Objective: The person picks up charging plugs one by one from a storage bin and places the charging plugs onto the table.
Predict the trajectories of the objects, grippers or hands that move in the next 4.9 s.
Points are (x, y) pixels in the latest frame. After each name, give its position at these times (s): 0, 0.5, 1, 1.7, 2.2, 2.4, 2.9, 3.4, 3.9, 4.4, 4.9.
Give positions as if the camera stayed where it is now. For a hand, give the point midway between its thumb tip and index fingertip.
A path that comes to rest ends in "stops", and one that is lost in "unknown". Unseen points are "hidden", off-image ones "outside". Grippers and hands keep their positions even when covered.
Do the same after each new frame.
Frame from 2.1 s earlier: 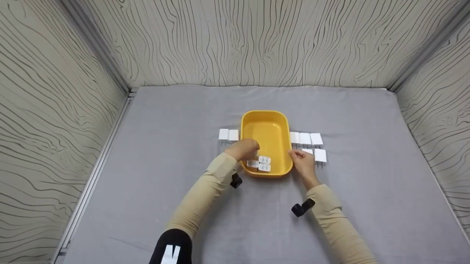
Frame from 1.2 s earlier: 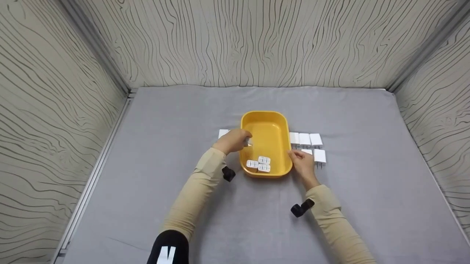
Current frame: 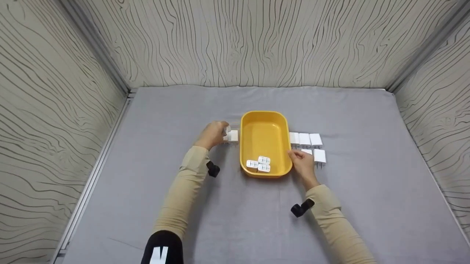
white charging plug: (227, 132) (220, 133) (216, 133) (216, 133) (216, 132) (215, 132) (216, 131) (214, 132) stops
left hand: (233, 137) (224, 136) (220, 139) (220, 140) (220, 140) (220, 139) (221, 141) (223, 141) (233, 138) (246, 138) (252, 142)

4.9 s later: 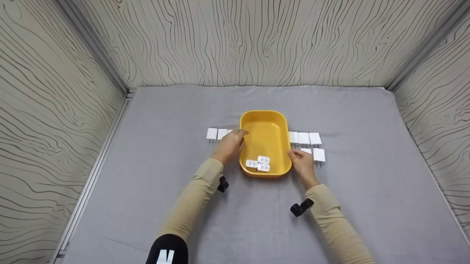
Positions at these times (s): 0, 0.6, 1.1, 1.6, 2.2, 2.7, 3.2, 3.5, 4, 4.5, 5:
left hand: (252, 142) (261, 149) (266, 153) (268, 158) (270, 158) (271, 162) stops

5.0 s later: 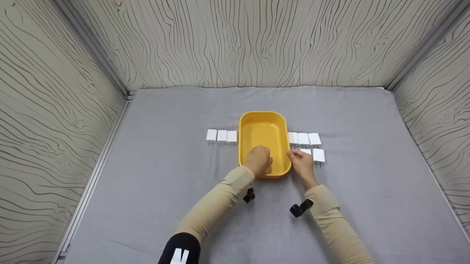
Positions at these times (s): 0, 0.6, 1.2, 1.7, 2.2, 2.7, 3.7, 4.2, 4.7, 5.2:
white charging plug: hidden (266, 155) hidden hidden (253, 143) (249, 140) (238, 136) (234, 137) (230, 142) (231, 146)
left hand: (273, 165) (272, 163) (266, 158) (263, 154) (260, 150) (257, 145) (244, 141) (241, 143) (238, 147) (238, 152)

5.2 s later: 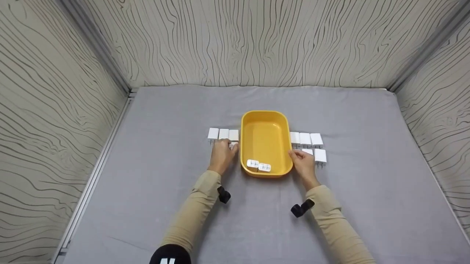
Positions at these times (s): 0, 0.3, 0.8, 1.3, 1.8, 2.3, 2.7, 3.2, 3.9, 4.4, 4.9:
left hand: (240, 151) (240, 153) (241, 154) (242, 156) (242, 157) (241, 156) (240, 155) (240, 152) (248, 151) (257, 154) (268, 159)

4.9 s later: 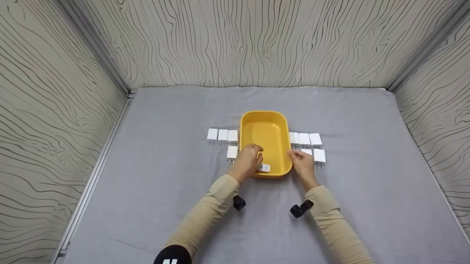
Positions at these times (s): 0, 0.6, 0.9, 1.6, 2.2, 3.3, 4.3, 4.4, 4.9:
left hand: (267, 159) (261, 169) (261, 170) (261, 171) (262, 171) (262, 166) (260, 159) (259, 158) (254, 153)

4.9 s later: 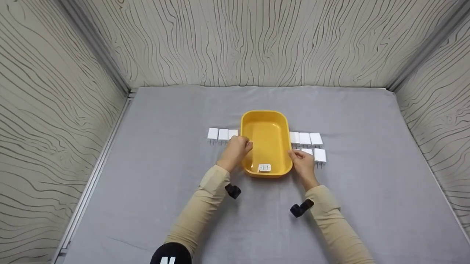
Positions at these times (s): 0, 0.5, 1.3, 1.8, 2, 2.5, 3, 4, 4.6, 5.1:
white charging plug: (250, 142) (244, 139) (233, 143) (227, 146) stops
left hand: (255, 153) (250, 147) (238, 150) (232, 154) (231, 154) (232, 156) (233, 155) stops

